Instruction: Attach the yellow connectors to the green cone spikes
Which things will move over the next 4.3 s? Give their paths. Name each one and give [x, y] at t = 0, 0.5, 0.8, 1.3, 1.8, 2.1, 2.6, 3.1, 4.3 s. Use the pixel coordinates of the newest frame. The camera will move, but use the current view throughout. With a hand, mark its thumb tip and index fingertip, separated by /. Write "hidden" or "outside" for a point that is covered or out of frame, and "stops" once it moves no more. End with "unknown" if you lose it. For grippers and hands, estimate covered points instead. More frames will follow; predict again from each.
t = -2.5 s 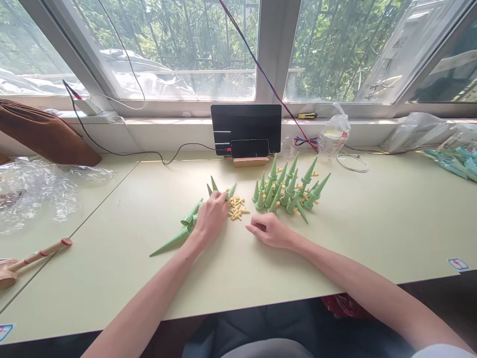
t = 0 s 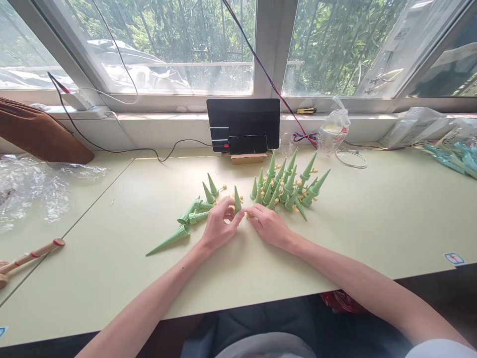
left hand: [244, 211]/[241, 211] [244, 206]/[241, 213] [243, 203]/[240, 211] [248, 208]/[238, 215] [249, 211]/[238, 217] [249, 212]/[237, 218] [249, 211]/[237, 218] [250, 213]/[238, 219] [249, 212]/[250, 205]
right hand: [252, 218]/[243, 215] [254, 221]/[245, 220] [253, 217]/[242, 214] [257, 214]/[249, 209] [256, 214]/[249, 211] [257, 213]/[249, 211] [256, 213]/[249, 212] [256, 214]/[249, 214] [255, 212]/[247, 203]

